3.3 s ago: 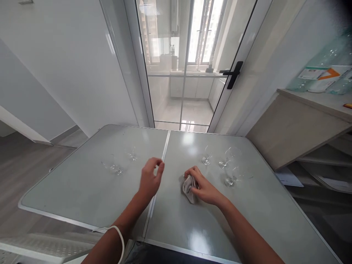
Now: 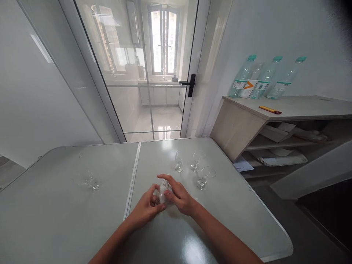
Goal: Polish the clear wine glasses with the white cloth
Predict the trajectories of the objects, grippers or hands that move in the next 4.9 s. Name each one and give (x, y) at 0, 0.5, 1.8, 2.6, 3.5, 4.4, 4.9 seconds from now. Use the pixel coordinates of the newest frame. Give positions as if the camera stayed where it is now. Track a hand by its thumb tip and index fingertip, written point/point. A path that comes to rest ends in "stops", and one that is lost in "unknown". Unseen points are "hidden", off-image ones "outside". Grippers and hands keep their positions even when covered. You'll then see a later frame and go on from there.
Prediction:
white cloth: (164, 192) (167, 189) (169, 187) (168, 189) (169, 181) (167, 193) (158, 180)
clear wine glass: (161, 194) (162, 190) (164, 189) (162, 190) (163, 185) (163, 194) (155, 178)
left hand: (165, 205)/(162, 194) (158, 196)/(160, 189) (162, 194)/(165, 193) (160, 195)/(160, 185) (160, 195)/(161, 186) (157, 203)/(157, 206) (157, 191)/(153, 180)
right hand: (163, 193)/(157, 179) (172, 177)/(164, 169) (170, 180)/(162, 175) (169, 175)/(163, 177) (173, 183)/(165, 177) (167, 191)/(161, 183) (160, 195)/(152, 185)

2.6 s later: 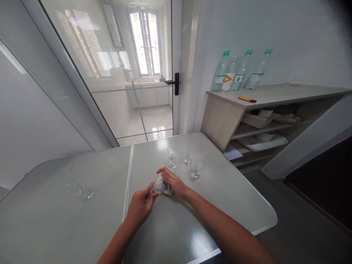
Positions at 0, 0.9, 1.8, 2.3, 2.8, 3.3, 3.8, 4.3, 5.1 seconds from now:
white cloth: (162, 185) (162, 177) (161, 188) (152, 178) (159, 184) (160, 183) (160, 187) (156, 187) (158, 191)
clear wine glass: (158, 187) (159, 182) (158, 190) (150, 177) (153, 183) (157, 179) (158, 184) (155, 183) (150, 186)
left hand: (156, 192)/(156, 183) (156, 192)/(156, 184) (153, 199)/(153, 202) (153, 189)/(148, 179) (156, 191)/(147, 194) (158, 196)/(153, 204) (158, 192)/(153, 202) (153, 191)/(155, 195) (153, 190)/(149, 173)
right hand: (162, 171)/(157, 174) (165, 178)/(159, 174) (161, 186)/(156, 180) (156, 191)/(147, 183) (166, 175)/(156, 168) (155, 190)/(153, 178) (164, 172)/(157, 177) (160, 175)/(154, 178) (156, 189)/(149, 188)

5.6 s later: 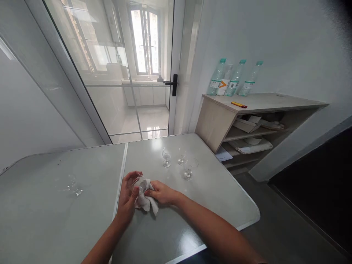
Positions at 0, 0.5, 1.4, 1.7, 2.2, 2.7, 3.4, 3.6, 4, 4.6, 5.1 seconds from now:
white cloth: (147, 197) (149, 202) (146, 206) (146, 196) (128, 199) (154, 175) (152, 185) (154, 186) (146, 214) (157, 197) (157, 188)
clear wine glass: (137, 185) (138, 186) (134, 188) (132, 185) (120, 182) (119, 181) (132, 190) (128, 187) (139, 185) (165, 172) (172, 170)
left hand: (136, 185)/(136, 174) (135, 187)/(136, 174) (133, 189)/(134, 178) (133, 187)/(131, 176) (116, 176)/(119, 174) (112, 178)/(115, 174) (142, 193)/(127, 181) (137, 187)/(122, 178) (146, 185)/(138, 173) (132, 182)/(130, 174) (126, 181)/(128, 177)
right hand: (142, 196)/(144, 196) (148, 190)/(150, 195) (141, 211)/(142, 205) (140, 196)/(145, 196) (140, 201)/(137, 205) (148, 182)/(151, 181) (147, 187)/(148, 187) (152, 189)/(156, 190) (153, 217)/(141, 201) (165, 203)/(161, 179) (164, 195)/(163, 188)

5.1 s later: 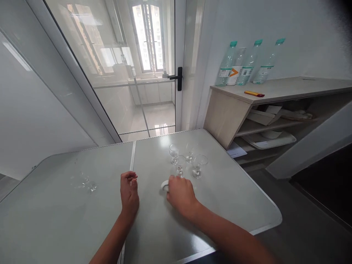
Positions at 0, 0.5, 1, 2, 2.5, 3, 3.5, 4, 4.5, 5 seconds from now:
white cloth: (164, 186) (153, 206) (151, 208) (155, 186) (154, 183) (148, 194) (151, 193) (153, 182) (152, 196) (155, 190)
clear wine glass: (87, 183) (87, 183) (87, 183) (131, 186) (142, 191) (146, 196) (145, 200) (151, 186) (148, 201) (153, 193)
left hand: (133, 179)/(135, 175) (100, 184)/(109, 182) (81, 190)/(56, 196) (136, 187)/(129, 175) (148, 193)/(143, 180) (151, 200)/(148, 186) (146, 200)/(152, 198) (148, 195)/(148, 178) (148, 205)/(149, 209) (151, 201)/(150, 190)
right hand: (172, 192)/(171, 186) (158, 203)/(155, 197) (161, 194)/(157, 191) (162, 176)/(160, 178) (160, 189)/(156, 190) (148, 199)/(145, 187) (150, 200)/(149, 190) (153, 181)/(153, 172) (154, 203)/(147, 192) (156, 174)/(150, 179)

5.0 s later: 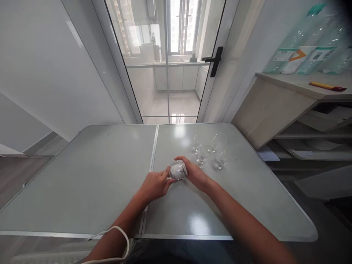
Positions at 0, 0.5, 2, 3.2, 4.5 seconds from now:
white cloth: (178, 171) (179, 173) (171, 170) (175, 169) (178, 188)
clear wine glass: (175, 173) (174, 175) (169, 175) (171, 170) (166, 168)
left hand: (172, 179)/(171, 170) (169, 174)/(167, 185) (168, 181)/(165, 177) (172, 174)/(174, 174) (166, 172)/(163, 162)
right hand: (182, 157)/(174, 160) (187, 173)/(176, 165) (176, 179)/(169, 178) (179, 166)/(180, 169) (177, 175)/(174, 181)

